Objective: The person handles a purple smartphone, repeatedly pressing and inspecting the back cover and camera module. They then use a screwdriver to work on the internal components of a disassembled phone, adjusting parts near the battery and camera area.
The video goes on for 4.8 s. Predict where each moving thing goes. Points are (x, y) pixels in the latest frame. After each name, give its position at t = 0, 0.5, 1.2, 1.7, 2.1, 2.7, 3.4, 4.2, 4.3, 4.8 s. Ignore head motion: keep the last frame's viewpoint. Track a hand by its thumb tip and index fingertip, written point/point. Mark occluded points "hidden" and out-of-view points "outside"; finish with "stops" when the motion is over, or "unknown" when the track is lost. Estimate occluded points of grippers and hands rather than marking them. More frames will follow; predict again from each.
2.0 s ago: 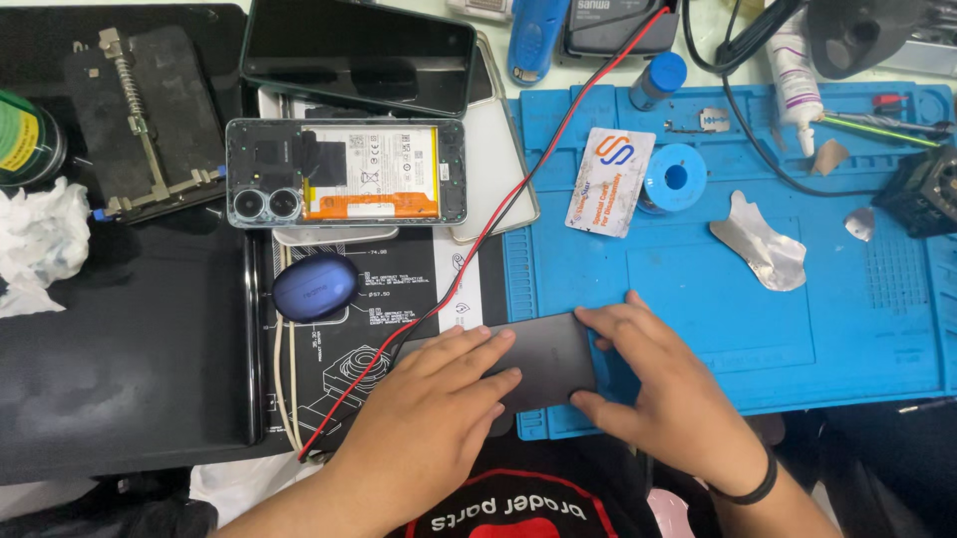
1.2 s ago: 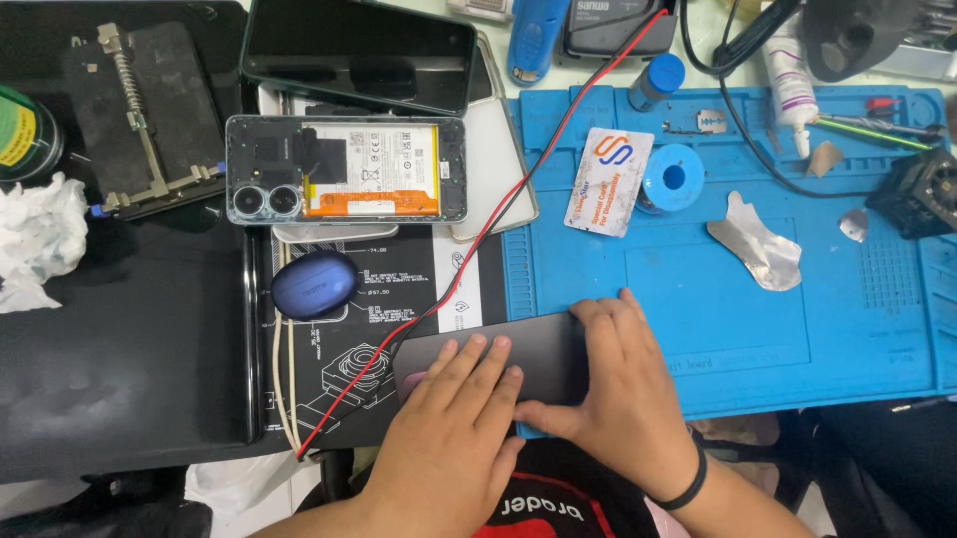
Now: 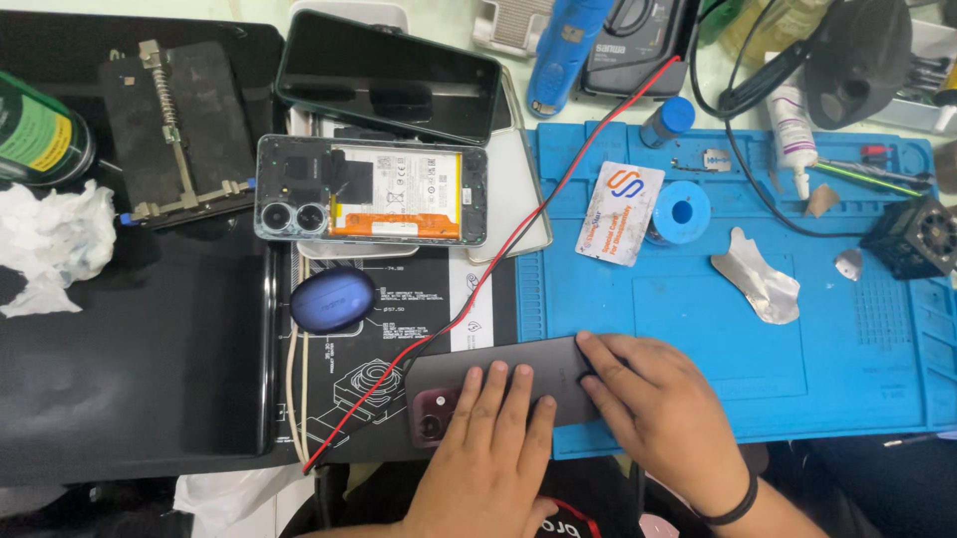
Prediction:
left hand: (551, 516)/(544, 404) outside/(486, 434) outside/(507, 455) (421, 532)/(425, 482) (403, 452)/(394, 442) (418, 450)/(407, 440) (523, 502)/(531, 456) (536, 494)/(510, 435) (545, 486)/(520, 428) (551, 472)/(539, 410)
right hand: (588, 387)/(581, 336) (448, 425)/(389, 395) (406, 445)/(360, 418) (468, 474)/(434, 449) outside/(432, 531) outside/(459, 523) outside/(567, 502) (613, 534)/(629, 470) (595, 535)/(614, 460) (574, 438)/(603, 376)

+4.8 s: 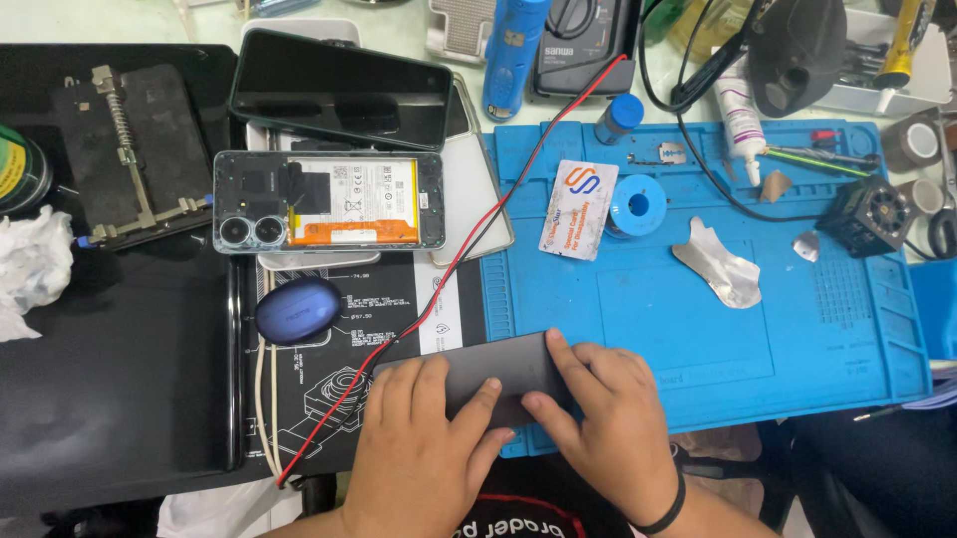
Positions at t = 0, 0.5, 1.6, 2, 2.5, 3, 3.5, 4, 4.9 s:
purple smartphone: (473, 386) (473, 386) (493, 390) (499, 386) (494, 335) (502, 352) (489, 325) (403, 299) (432, 346)
left hand: (508, 441)/(492, 381) (504, 472)/(483, 387) (387, 506)/(350, 445) (358, 491)/(319, 458) (478, 433)/(465, 334) (511, 470)/(491, 349) (471, 411)/(471, 340) (455, 377)/(388, 312) (447, 398)/(423, 318)
right hand: (532, 406)/(555, 341) (538, 393)/(544, 343) (405, 454)/(366, 389) (469, 465)/(433, 358) (496, 370)/(504, 315) (520, 409)/(496, 332) (520, 394)/(518, 317) (489, 410)/(523, 326) (504, 443)/(518, 405)

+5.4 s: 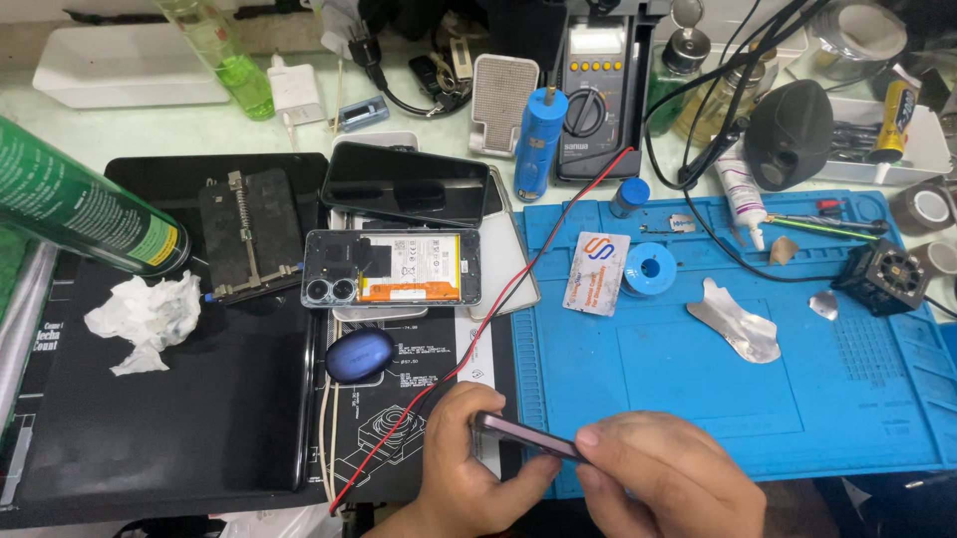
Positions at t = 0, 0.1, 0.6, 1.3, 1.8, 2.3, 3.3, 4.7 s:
purple smartphone: (531, 439) (549, 454) (565, 464) (583, 481) (581, 454) (580, 432) (553, 424) (525, 410)
left hand: (546, 459)/(492, 396) (554, 460)/(501, 405) (568, 466)/(523, 411) (559, 490)/(534, 448) (545, 458)/(543, 426) (549, 437)/(550, 410) (518, 407)/(517, 380) (614, 412)/(602, 353)
right hand: (581, 454)/(599, 428) (586, 453)/(608, 439) (580, 471)/(591, 434) (573, 514)/(598, 475) (579, 496)/(599, 441) (665, 466)/(655, 412) (606, 452)/(614, 395) (641, 406)/(645, 375)

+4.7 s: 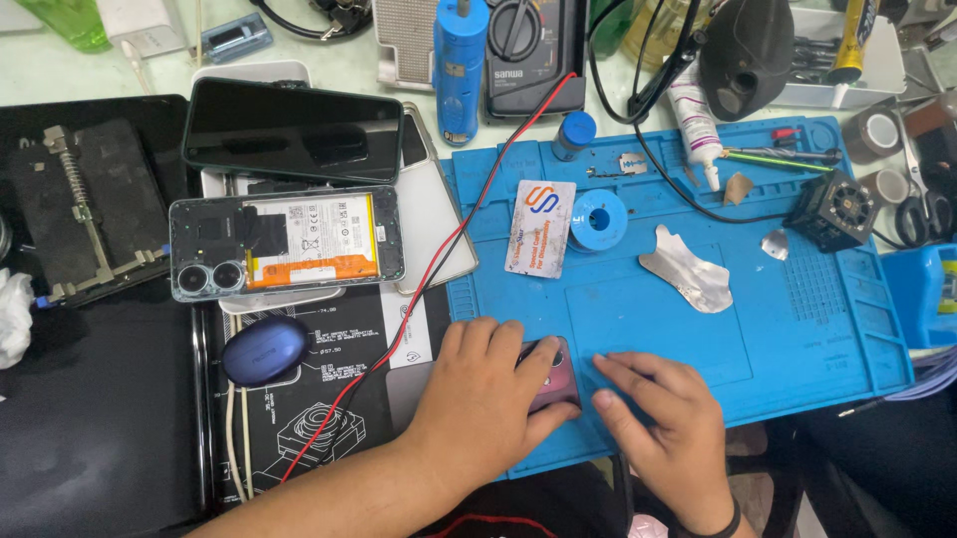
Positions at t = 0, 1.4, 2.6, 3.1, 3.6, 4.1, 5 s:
left hand: (568, 414)/(552, 346) (558, 401)/(541, 329) (531, 394)/(515, 325) (533, 395)/(514, 326) (529, 403)/(516, 333) stops
right hand: (598, 398)/(601, 363) (544, 431)/(565, 355) (502, 418)/(538, 331) (501, 421)/(537, 330) (500, 427)/(540, 333) (507, 437)/(544, 342) (508, 395)/(529, 313)

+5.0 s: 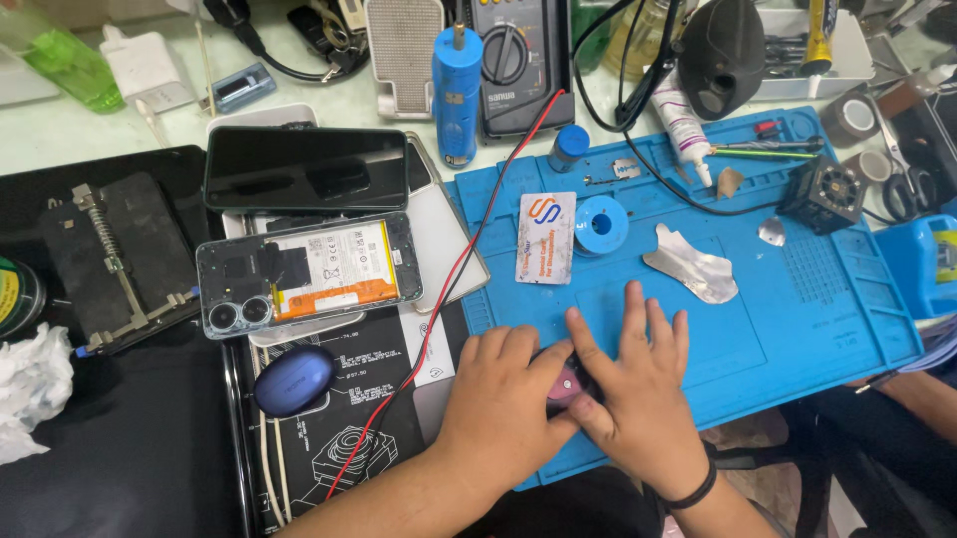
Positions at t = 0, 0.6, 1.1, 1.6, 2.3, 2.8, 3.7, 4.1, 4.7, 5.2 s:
purple smartphone: (504, 400) (504, 400) (504, 400) (504, 400) (510, 406) (517, 412) (537, 415) (531, 413) (521, 410) (521, 410)
left hand: (586, 414)/(571, 345) (586, 414)/(566, 342) (575, 416)/(571, 351) (567, 416)/(558, 342) (556, 406)/(557, 356) (545, 410)/(556, 364) (466, 466)/(449, 386) (472, 498)/(399, 403) (470, 504)/(413, 418) (511, 520)/(466, 446)
right hand: (563, 405)/(575, 322) (592, 457)/(605, 396) (583, 437)/(594, 364) (563, 454)/(594, 368) (579, 450)/(599, 376) (599, 500)/(596, 438) outside/(485, 497) outside/(443, 479) (443, 535)/(448, 420) (492, 498)/(486, 404)

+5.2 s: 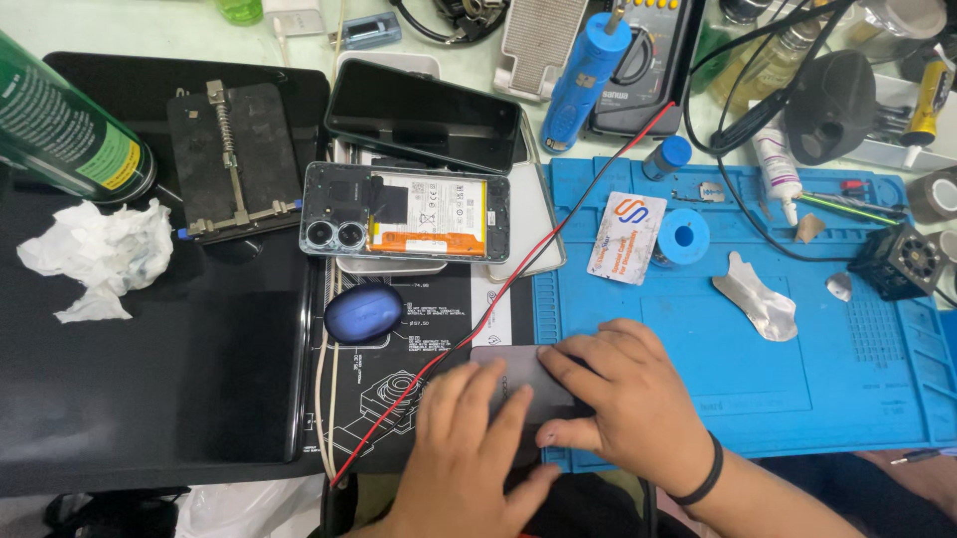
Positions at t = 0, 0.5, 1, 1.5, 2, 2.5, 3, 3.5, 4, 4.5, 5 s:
left hand: (545, 474)/(517, 391) (560, 496)/(538, 399) (557, 494)/(540, 406) (557, 486)/(538, 400) (529, 472)/(527, 387) (540, 513)/(535, 395) (592, 484)/(592, 381) (603, 473)/(596, 367) (598, 471)/(593, 366) (597, 469)/(589, 367) (588, 472)/(582, 370)
right hand: (538, 442)/(547, 355) (509, 458)/(504, 357) (581, 462)/(594, 374) (570, 471)/(582, 371) outside/(520, 479) outside/(556, 492) (617, 448)/(634, 396) (624, 401)/(653, 332) (625, 381)/(638, 331) (617, 374)/(631, 333) (608, 373)/(625, 329)

